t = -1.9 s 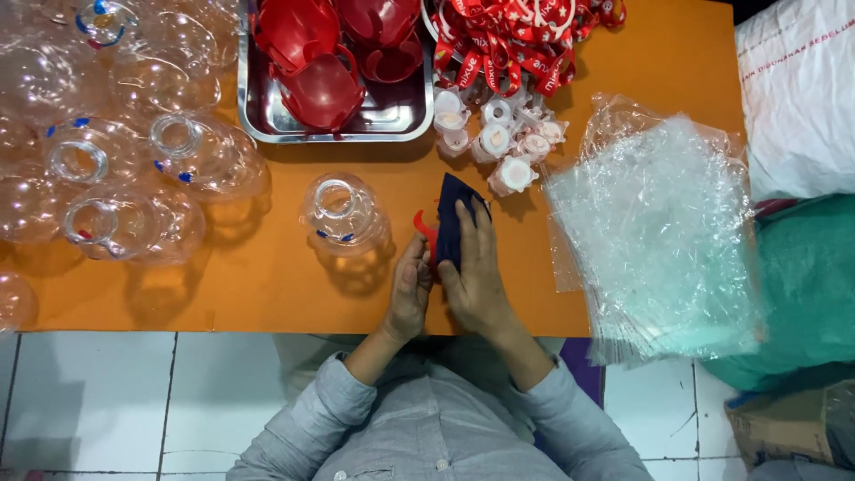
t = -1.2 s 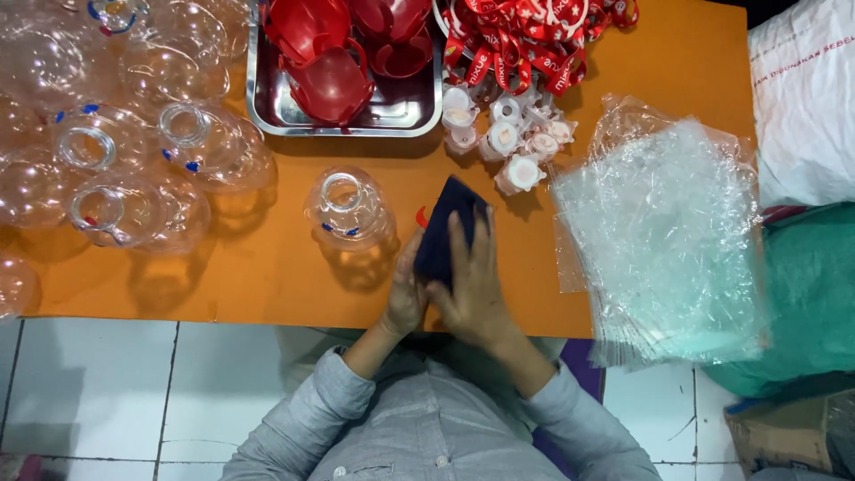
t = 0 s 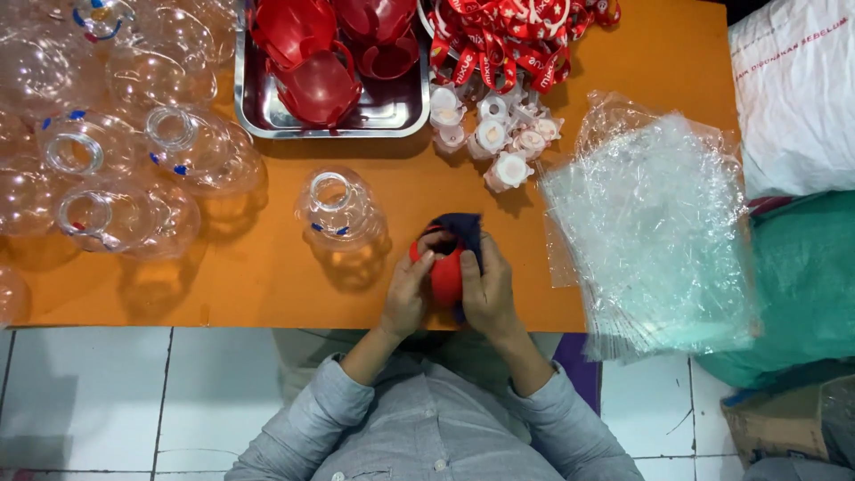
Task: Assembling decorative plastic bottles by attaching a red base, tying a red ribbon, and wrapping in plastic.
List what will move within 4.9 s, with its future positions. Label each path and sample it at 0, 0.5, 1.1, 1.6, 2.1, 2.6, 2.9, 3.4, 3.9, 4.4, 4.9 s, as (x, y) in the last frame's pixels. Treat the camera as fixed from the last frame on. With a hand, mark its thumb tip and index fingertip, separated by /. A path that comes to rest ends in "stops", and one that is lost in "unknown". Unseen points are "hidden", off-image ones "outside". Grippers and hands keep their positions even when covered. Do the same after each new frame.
red plastic cape-shaped base: (444, 271) (456, 260) (458, 267) (461, 274) (437, 254) (448, 238) (448, 237) (427, 266) (435, 233) stops
navy blue cloth: (462, 238) (489, 241) (442, 252) (483, 248) (447, 278) (437, 268) (420, 267) (454, 237) (434, 274) stops
left hand: (430, 254)/(444, 235) (452, 263)/(450, 255) (433, 275)/(451, 280) (490, 301)/(459, 254) (410, 268)/(428, 230) (401, 258)/(443, 237) (397, 262)/(436, 250) (398, 255)/(439, 234) (398, 254)/(435, 226) (398, 252)/(433, 225) (399, 263)/(427, 232)
right hand: (470, 249)/(453, 248) (498, 253)/(478, 247) (442, 277)/(432, 238) (496, 224)/(477, 245) (441, 283)/(437, 264) (430, 268)/(442, 252) (424, 263)/(425, 250) (461, 233)/(466, 230) (433, 276)/(423, 248) (435, 283)/(423, 263) (425, 273)/(425, 256)

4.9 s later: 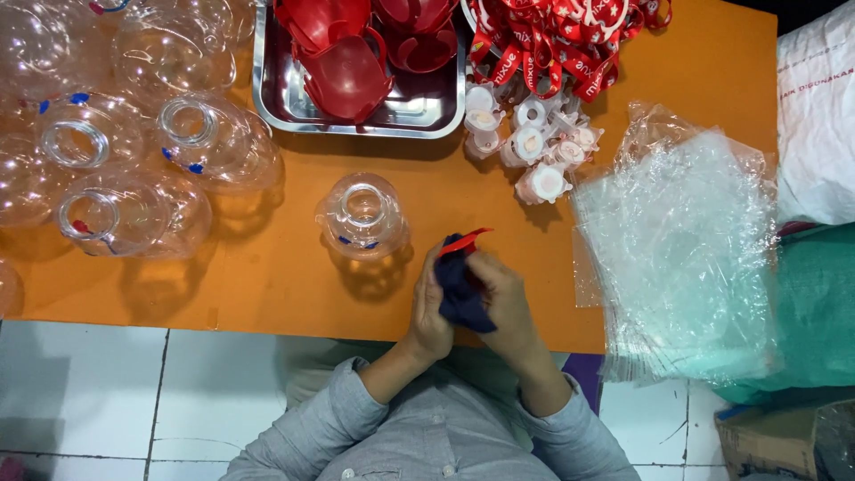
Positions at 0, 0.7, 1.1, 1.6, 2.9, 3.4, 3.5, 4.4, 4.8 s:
red plastic cape-shaped base: (461, 244) (460, 243) (460, 245) (454, 238) (457, 243) (479, 231) (460, 245) (460, 266) (483, 273)
navy blue cloth: (460, 291) (466, 295) (455, 290) (450, 285) (485, 237) (486, 272) (491, 254) (486, 257) (543, 254)
left hand: (423, 274)/(453, 242) (427, 265)/(455, 234) (427, 263)/(455, 235) (420, 261)/(449, 237) (471, 269)/(481, 236) (458, 275)/(479, 252) (469, 268)/(486, 260) (449, 284)/(474, 273) (449, 281)/(476, 286)
right hand: (448, 285)/(449, 267) (454, 290)/(443, 282) (458, 290)/(445, 270) (460, 286)/(440, 271) (478, 254)/(467, 216) (466, 336)/(478, 251) (477, 298)/(490, 222) (474, 259)/(465, 233) (551, 266)/(524, 262)

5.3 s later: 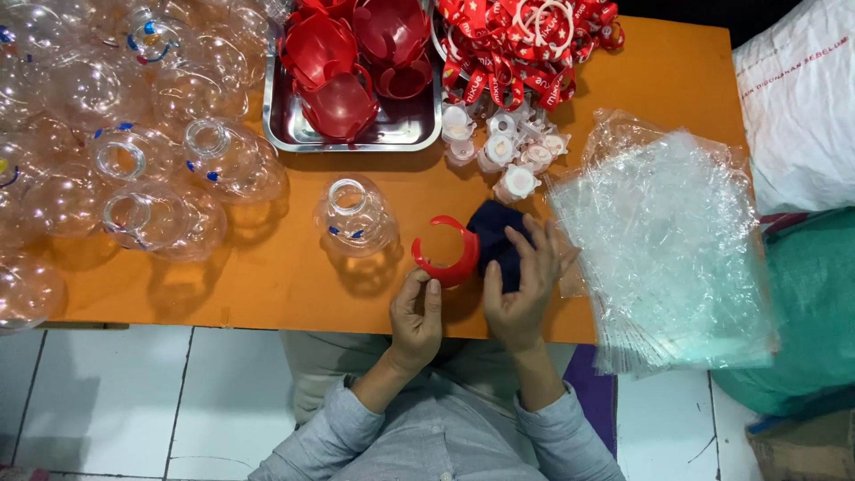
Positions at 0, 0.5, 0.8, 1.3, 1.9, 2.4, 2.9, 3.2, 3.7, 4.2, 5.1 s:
red plastic cape-shaped base: (449, 263) (464, 271) (487, 262) (460, 265) (463, 267) (443, 304) (431, 292) (435, 253) (407, 229) (392, 238) (403, 231)
navy blue cloth: (497, 238) (510, 252) stops
clear snowman-shaped plastic bottle: (355, 216) (355, 216) (355, 216) (355, 218) (409, 281) (403, 272) (419, 277) (416, 249) (394, 232) (394, 232) (401, 228)
left hand: (433, 278)/(451, 277) (457, 298)/(474, 296) (451, 310)/(467, 293) (386, 230)/(328, 189) (433, 320)/(407, 228) (415, 301)/(412, 221) (422, 314)/(420, 213) (387, 258)/(385, 193) (409, 276)/(391, 227) (414, 270)/(382, 200) (418, 267)/(381, 203)
right hand: (491, 259)/(503, 231) (445, 297)/(480, 227) (480, 284)/(498, 224) (442, 295)/(472, 231) (455, 280)/(461, 223) (427, 315)/(438, 250) (439, 307)/(495, 229) (397, 318)/(456, 231) (409, 280)/(430, 199) (407, 268)/(426, 204) (412, 278)/(443, 211)

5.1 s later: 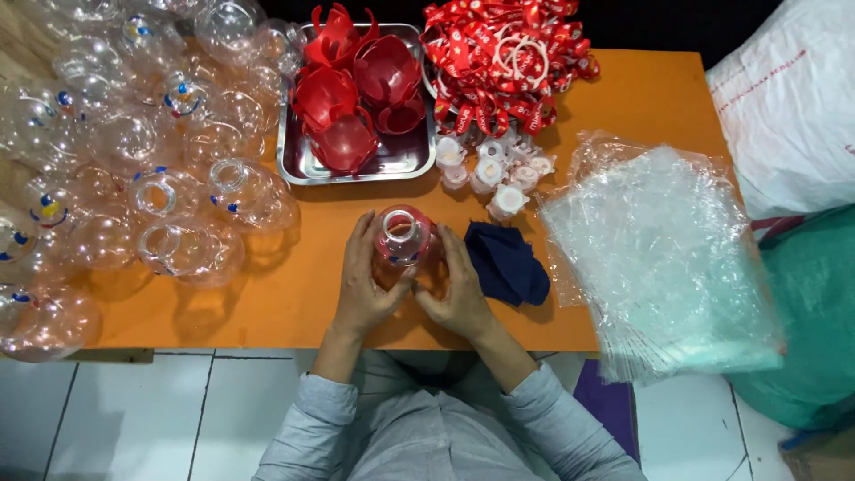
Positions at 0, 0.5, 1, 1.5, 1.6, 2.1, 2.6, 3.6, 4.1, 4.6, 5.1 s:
red printed ribbon with pale ring: hidden hidden (532, 56) (532, 56) (537, 59) outside outside (446, 350) (443, 300) (418, 298) (411, 294)
left hand: (418, 274)/(383, 217) (411, 270)/(380, 216) (411, 195)/(401, 156) (500, 94)/(495, 73) (512, 88)/(507, 65) outside outside (397, 255)/(398, 262) (400, 272)/(414, 234) (393, 268)/(393, 248) (401, 257)/(389, 260)
right hand: (415, 287)/(439, 222) (424, 274)/(438, 228) (505, 139)/(511, 118) (547, 65)/(554, 62) (544, 64)/(552, 62) outside outside (499, 259)/(474, 204) (497, 230)/(485, 231) (451, 234)/(448, 238) (434, 241)/(443, 246)

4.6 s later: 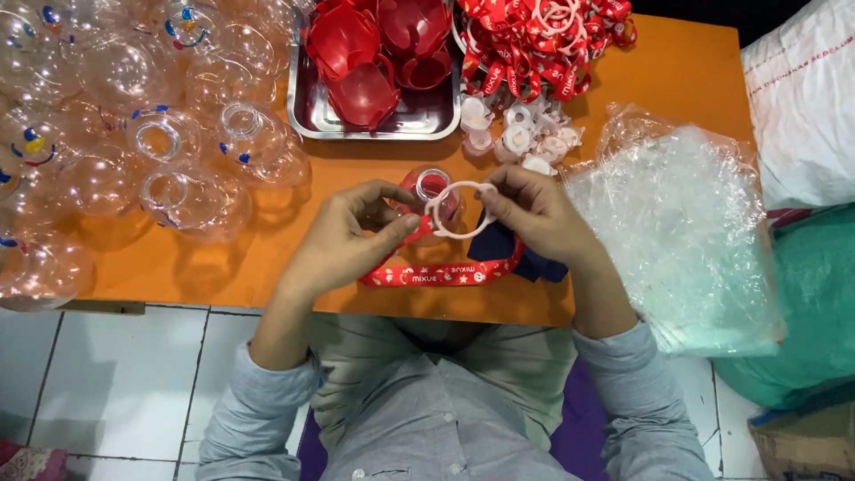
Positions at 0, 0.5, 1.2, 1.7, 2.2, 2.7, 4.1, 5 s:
red printed ribbon with pale ring: (448, 261) (437, 255) (425, 253) (424, 255) (426, 258) (433, 260) (430, 266) (416, 262)
left hand: (417, 226)/(416, 205) (423, 216)/(410, 219) (408, 191)/(404, 196) (418, 202)/(412, 208) (410, 207)/(407, 216) (411, 218)/(410, 224) (399, 224)/(389, 220) (409, 244)/(391, 227)
right hand: (480, 195)/(475, 199) (458, 201)/(465, 207) (455, 186)/(462, 194) (448, 192)/(454, 206) (452, 182)/(455, 194) (460, 191)/(462, 206) (467, 215)/(471, 226) (405, 252)/(439, 175)

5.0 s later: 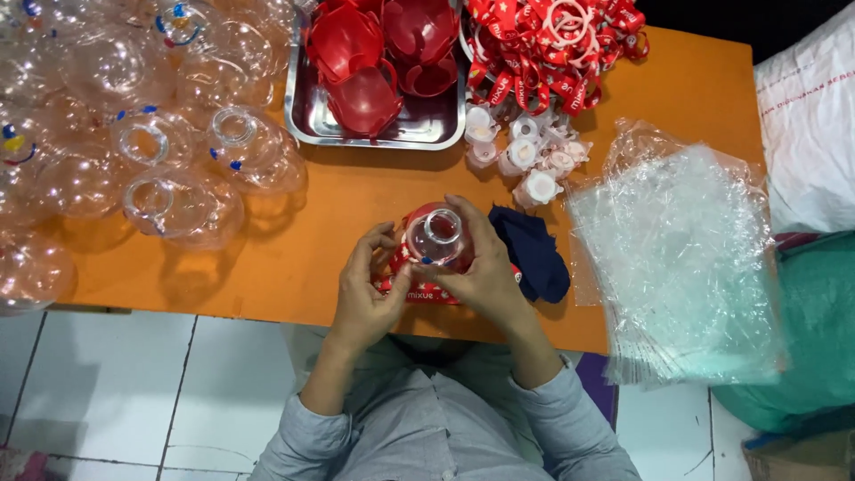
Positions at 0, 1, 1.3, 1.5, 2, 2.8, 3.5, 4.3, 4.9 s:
red plastic cape-shaped base: (429, 230) (444, 230) (440, 231) (444, 233) (455, 239) (404, 216) (433, 215) (432, 212) (433, 219)
clear snowman-shaped plastic bottle: (437, 238) (449, 238) (449, 244) (452, 245) (452, 247) (404, 210) (433, 214) stops
red printed ribbon with pale ring: (422, 289) (425, 290) (422, 292) (424, 294) (450, 294) (469, 261) (484, 272) (478, 280) (478, 280)
translucent white crown-shaped cap: (538, 188) (538, 188) (538, 188) (538, 188) (538, 188) (538, 188) (538, 188) (545, 185) (470, 192)
left hand: (414, 266)/(395, 247) (415, 249)/(413, 249) (406, 233)/(413, 241) (412, 230)/(415, 240) (479, 282)/(448, 203) (445, 238)/(394, 171) (459, 248)/(425, 179) (454, 241)/(425, 177) (464, 254)/(431, 185)
right hand: (410, 274)/(448, 195) (435, 294)/(473, 192) (420, 274)/(448, 206) (424, 275)/(448, 204) (486, 251)/(478, 253) (514, 241)/(522, 218) (519, 255)/(530, 234) (526, 188)/(560, 181) (460, 222)/(465, 157)

